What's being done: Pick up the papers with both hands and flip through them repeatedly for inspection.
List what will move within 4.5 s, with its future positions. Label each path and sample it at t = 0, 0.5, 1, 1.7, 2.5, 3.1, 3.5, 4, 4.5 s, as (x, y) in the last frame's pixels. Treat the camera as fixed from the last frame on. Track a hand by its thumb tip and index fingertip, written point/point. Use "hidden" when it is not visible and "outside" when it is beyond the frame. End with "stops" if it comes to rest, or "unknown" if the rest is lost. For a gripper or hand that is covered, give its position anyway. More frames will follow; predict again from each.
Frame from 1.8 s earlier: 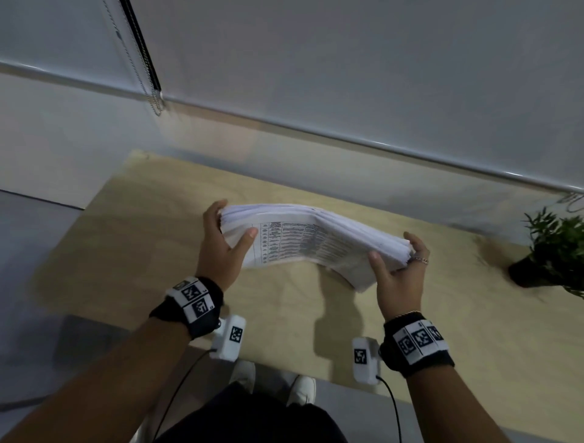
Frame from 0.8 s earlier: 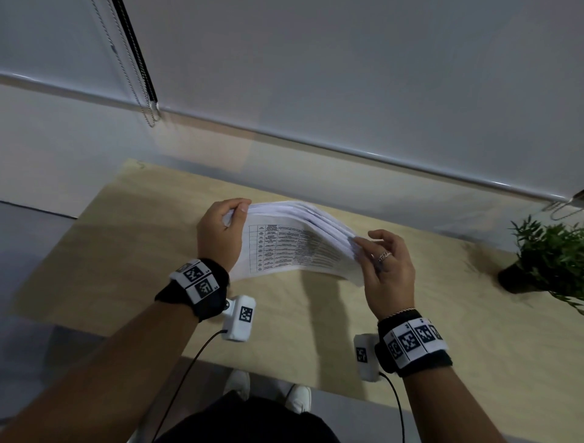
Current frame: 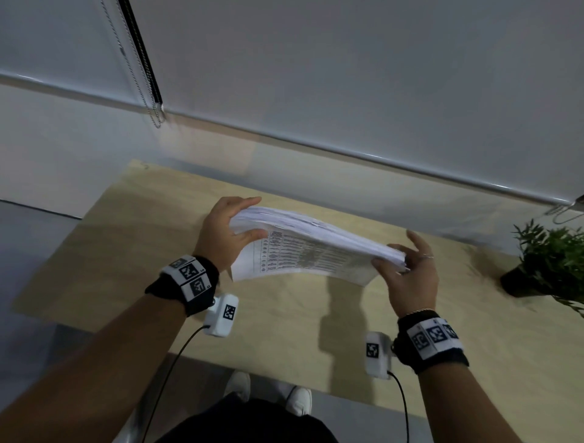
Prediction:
stack of printed white papers: (312, 247) (312, 259) (309, 252) (307, 252) (306, 257) (309, 264) (310, 267) (335, 223) (340, 202)
left hand: (264, 230)/(257, 201) (256, 241)/(244, 228) (240, 219)/(246, 225) (237, 217)/(244, 219) (260, 242)/(261, 229) (271, 237)/(256, 231) (289, 250)/(288, 229) (297, 207)/(300, 206) (283, 211)/(284, 202)
right hand: (375, 260)/(400, 235) (371, 266)/(388, 258) (391, 253)/(386, 251) (384, 250)/(383, 242) (367, 259)/(363, 251) (368, 261)/(374, 259) (368, 266)/(369, 263) (377, 227)/(425, 198) (378, 222)/(378, 217)

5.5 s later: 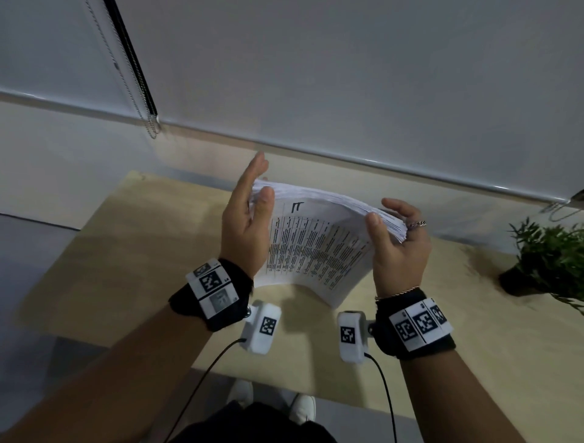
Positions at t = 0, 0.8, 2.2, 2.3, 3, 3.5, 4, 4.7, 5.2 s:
stack of printed white papers: (319, 239) (318, 235) (327, 234) (325, 247) (323, 245) (323, 249) (316, 226) (309, 250) (307, 253)
left hand: (264, 188)/(260, 160) (262, 174)/(256, 149) (291, 238)/(282, 222) (290, 247)/(277, 224) (257, 213)/(254, 192) (277, 225)/(274, 208) (309, 204)/(300, 191) (254, 252)/(250, 244) (246, 253)/(237, 240)
right hand: (372, 212)/(384, 204) (365, 216)/(392, 195) (347, 248)/(356, 237) (341, 261)/(351, 247) (340, 257)/(350, 244) (343, 259)/(349, 250) (333, 215)/(339, 214) (361, 273)/(369, 264) (358, 275)/(363, 270)

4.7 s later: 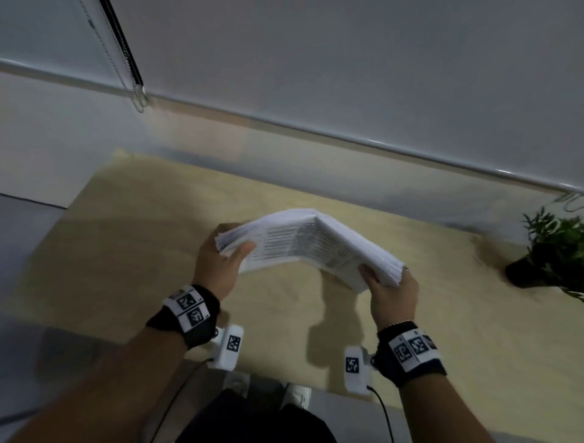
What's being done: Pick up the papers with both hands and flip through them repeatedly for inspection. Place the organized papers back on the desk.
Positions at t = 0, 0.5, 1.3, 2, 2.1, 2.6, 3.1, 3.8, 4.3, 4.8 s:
stack of printed white papers: (310, 240) (309, 242) (295, 291) (300, 276) (303, 257) (323, 235) (324, 221) (296, 285) (276, 274) (232, 239)
left hand: (251, 242)/(246, 233) (242, 242)/(232, 227) (231, 271)/(228, 265) (251, 227)/(242, 210) (269, 233)/(265, 220) (287, 238)/(277, 220) (286, 225)/(281, 204) (285, 267)/(258, 273) (230, 266)/(235, 260) (183, 230)/(185, 214)
right hand: (366, 265)/(375, 256) (362, 267)/(367, 261) (366, 311)/(370, 298) (336, 269)/(340, 268) (340, 259)/(344, 258) (343, 246)/(354, 237) (342, 237)/(350, 227) (328, 281)/(343, 267) (323, 271)/(326, 253) (271, 249)/(274, 244)

